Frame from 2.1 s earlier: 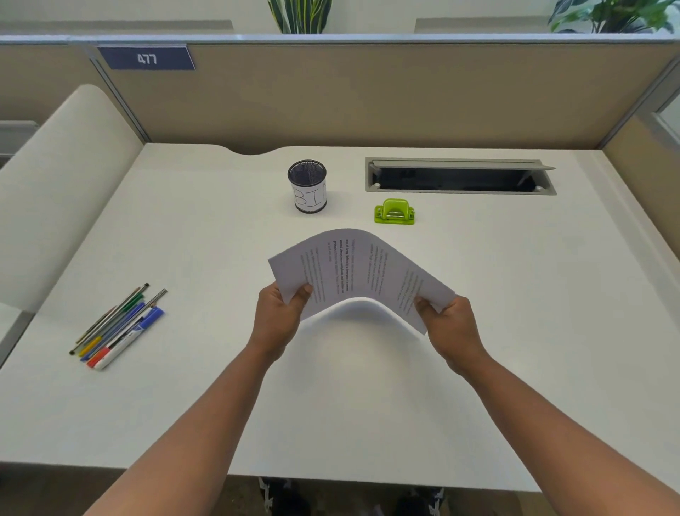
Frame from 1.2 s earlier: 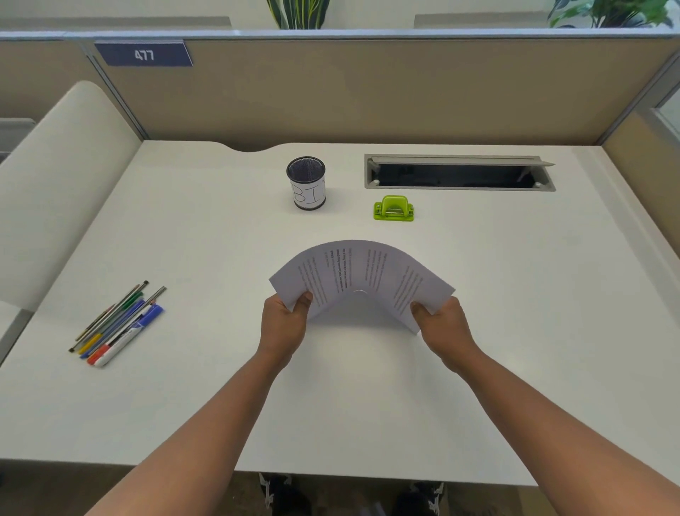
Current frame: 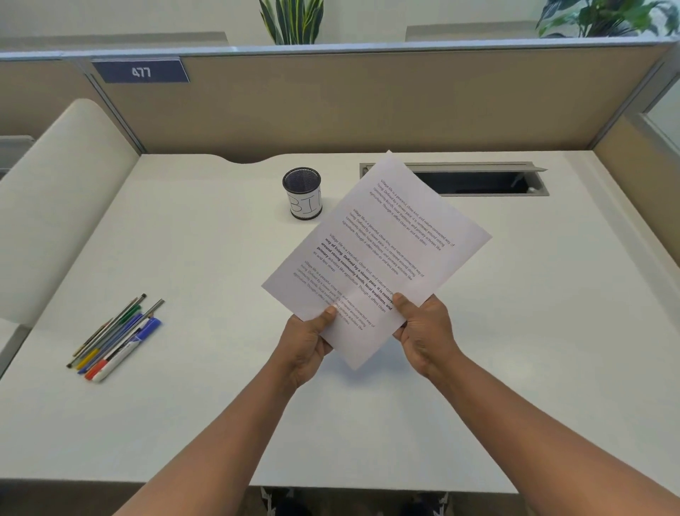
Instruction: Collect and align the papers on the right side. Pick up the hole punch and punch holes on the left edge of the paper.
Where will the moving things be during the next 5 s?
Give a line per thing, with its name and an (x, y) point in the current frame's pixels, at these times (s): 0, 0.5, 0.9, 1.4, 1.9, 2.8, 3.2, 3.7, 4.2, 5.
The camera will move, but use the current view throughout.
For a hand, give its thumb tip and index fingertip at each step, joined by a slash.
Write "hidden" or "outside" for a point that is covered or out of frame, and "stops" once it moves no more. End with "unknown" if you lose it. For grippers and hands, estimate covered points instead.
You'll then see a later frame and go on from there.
stack of printed papers: (372, 259) (416, 272) (445, 283) (437, 275) (436, 272) (421, 307) (417, 319) (403, 319) stops
green hole punch: (389, 216) (389, 216) (389, 216) (397, 215) (389, 223) (337, 310) (342, 318) stops
left hand: (337, 312)/(331, 292) (330, 280)/(329, 271) (371, 250)/(372, 245) (393, 213)/(388, 196) (384, 219)/(379, 214) (340, 307)/(320, 307) (346, 317)/(326, 318) stops
right hand: (394, 296)/(396, 277) (437, 303)/(440, 284) (457, 313)/(461, 298) (450, 300)/(453, 286) (452, 294)/(452, 281) (451, 320)/(442, 306) (449, 330)/(438, 315) (437, 324)/(426, 313) (431, 322)/(420, 311) (430, 326)/(419, 315)

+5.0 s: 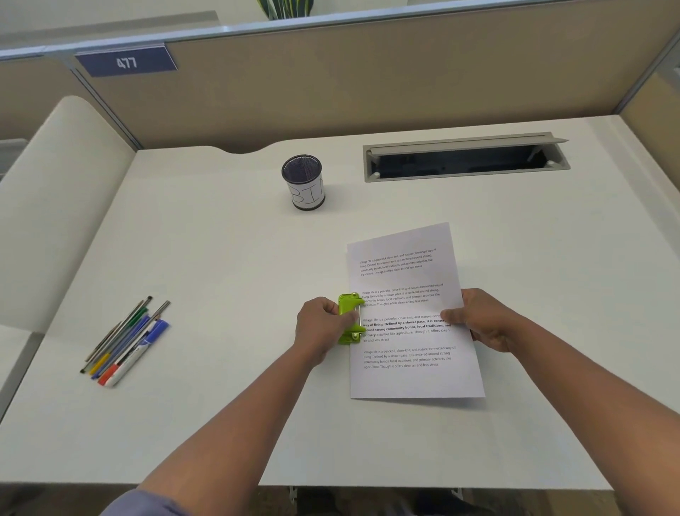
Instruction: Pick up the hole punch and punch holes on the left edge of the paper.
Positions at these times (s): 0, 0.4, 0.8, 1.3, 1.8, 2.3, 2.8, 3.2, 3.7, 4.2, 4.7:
stack of printed papers: (409, 314) (409, 316) (409, 316) (409, 314) (410, 315) (409, 316) (409, 317) (410, 316) (410, 316) (409, 320) (425, 319)
right hand: (443, 318)/(431, 307) (444, 319)/(432, 309) (444, 320)/(432, 309) (444, 319)/(433, 308) (445, 320)/(432, 308) (443, 321)/(431, 309) (443, 321)/(431, 310) (443, 321)/(431, 311) (444, 321)/(433, 309) (445, 325)/(434, 313) (462, 328)/(451, 314)

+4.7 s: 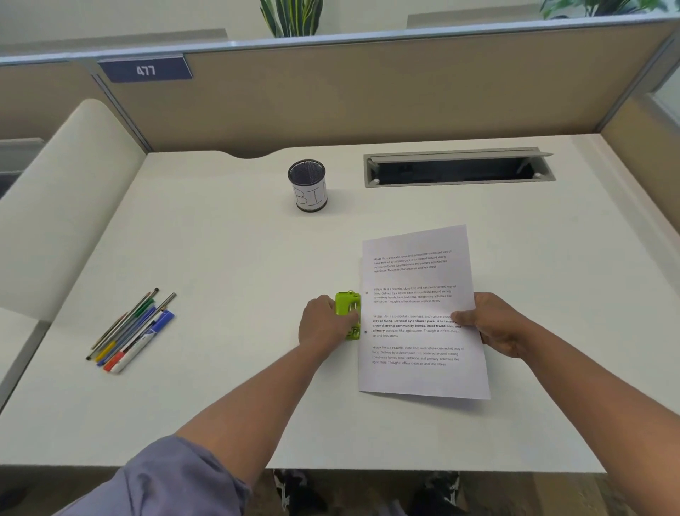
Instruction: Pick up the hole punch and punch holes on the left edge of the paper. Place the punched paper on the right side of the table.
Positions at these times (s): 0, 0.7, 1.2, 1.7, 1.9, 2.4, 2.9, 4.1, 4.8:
stack of printed papers: (420, 313) (507, 287) (570, 287) (574, 283) (569, 291) (567, 211) (577, 243) (534, 279) (574, 281)
left hand: (355, 313)/(335, 317) (469, 276)/(469, 267) (520, 278)/(537, 270) (520, 279)/(540, 270) (523, 281)/(537, 273) (528, 252)/(534, 234) (490, 233)/(458, 204) (478, 251)/(485, 244) (562, 224)/(575, 220)
right hand: (454, 321)/(444, 308) (557, 311)/(548, 294) (613, 321)/(615, 306) (608, 322)/(611, 311) (604, 327)/(604, 316) (626, 324)/(630, 303) (651, 304)/(672, 282) (599, 329)/(604, 314) (644, 277)/(631, 279)

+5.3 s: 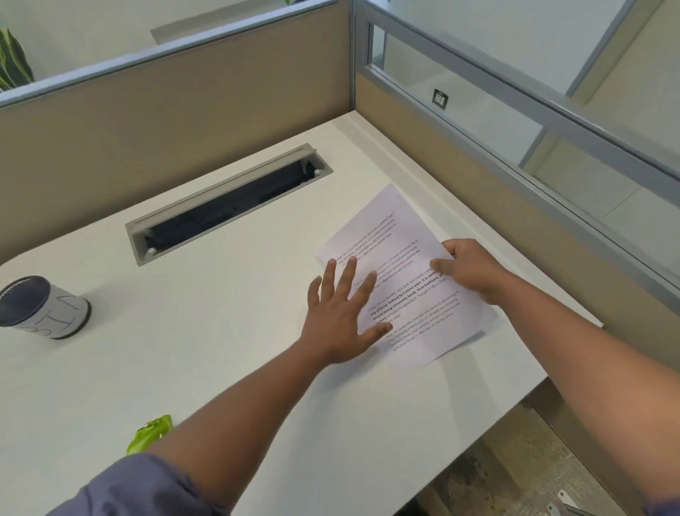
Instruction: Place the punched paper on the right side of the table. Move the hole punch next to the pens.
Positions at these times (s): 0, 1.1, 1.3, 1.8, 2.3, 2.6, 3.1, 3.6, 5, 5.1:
green hole punch: (150, 434) (150, 434) (150, 434) (150, 434) (150, 434) (150, 434) (149, 461) (148, 464) outside outside
left hand: (388, 321)/(371, 271) (388, 321)/(369, 277) (388, 322)/(369, 276) (326, 338)/(303, 291) (154, 450)/(119, 401) (137, 462)/(117, 435) (142, 454)/(121, 480) (142, 458)/(116, 483) outside outside
right hand: (433, 265)/(428, 262) (391, 292)/(389, 262) (391, 292)/(390, 262) (339, 306)/(336, 270) (166, 434)/(158, 389) (151, 462)/(149, 408) (166, 493)/(152, 413) (166, 490)/(152, 411) (174, 481)/(162, 407) (174, 481)/(162, 407)

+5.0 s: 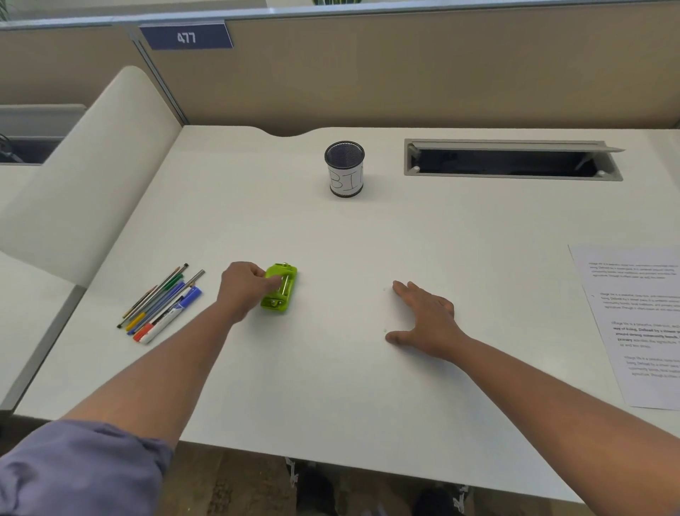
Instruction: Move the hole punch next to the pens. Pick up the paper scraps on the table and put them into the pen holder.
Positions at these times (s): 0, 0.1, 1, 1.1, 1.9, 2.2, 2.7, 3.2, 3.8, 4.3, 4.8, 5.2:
tiny white paper scrap: (386, 332) (386, 332) (386, 332) (386, 332) (382, 328) (382, 300) (359, 160) (351, 156) hidden hidden hidden hidden
left hand: (276, 284)/(263, 285) (270, 285)/(257, 286) (335, 285)/(327, 269) (340, 282)/(330, 264) (342, 273)/(331, 253) stops
right hand: (388, 334)/(398, 281) (387, 333)/(398, 281) (386, 332)/(383, 317) (388, 331)/(382, 320) (408, 335)/(401, 336) (384, 291)/(388, 298) (362, 154)/(360, 164) (355, 153)/(347, 155) (362, 200)/(358, 199) (393, 292)/(393, 293) (394, 287)/(402, 295) (389, 285)/(394, 291)

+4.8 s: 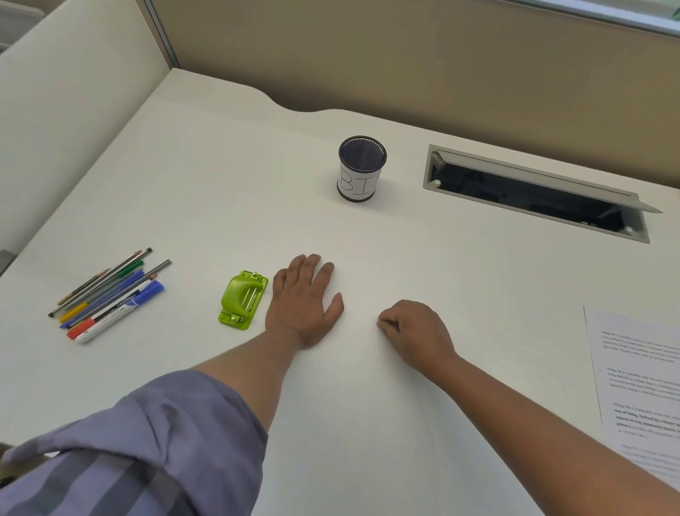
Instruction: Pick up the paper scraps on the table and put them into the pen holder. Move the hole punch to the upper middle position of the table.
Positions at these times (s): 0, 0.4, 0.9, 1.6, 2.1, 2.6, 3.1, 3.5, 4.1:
tiny white paper scrap: (377, 322) (379, 319) (385, 209) (370, 157) (370, 157) hidden hidden hidden hidden
left hand: (335, 295)/(326, 265) (335, 295)/(325, 265) (335, 295)/(325, 264) (336, 295)/(325, 265) (335, 294)/(325, 265) (336, 295)/(326, 265) (336, 295)/(327, 264) (328, 298)/(321, 279) (261, 320)/(218, 287)
right hand: (392, 324)/(400, 336) (387, 320)/(392, 329) (386, 209)/(384, 214) (374, 158)/(372, 160) (378, 155)/(370, 148) (376, 151)/(371, 142) (384, 223)/(388, 212) (367, 298)/(364, 291) (273, 311)/(269, 272)

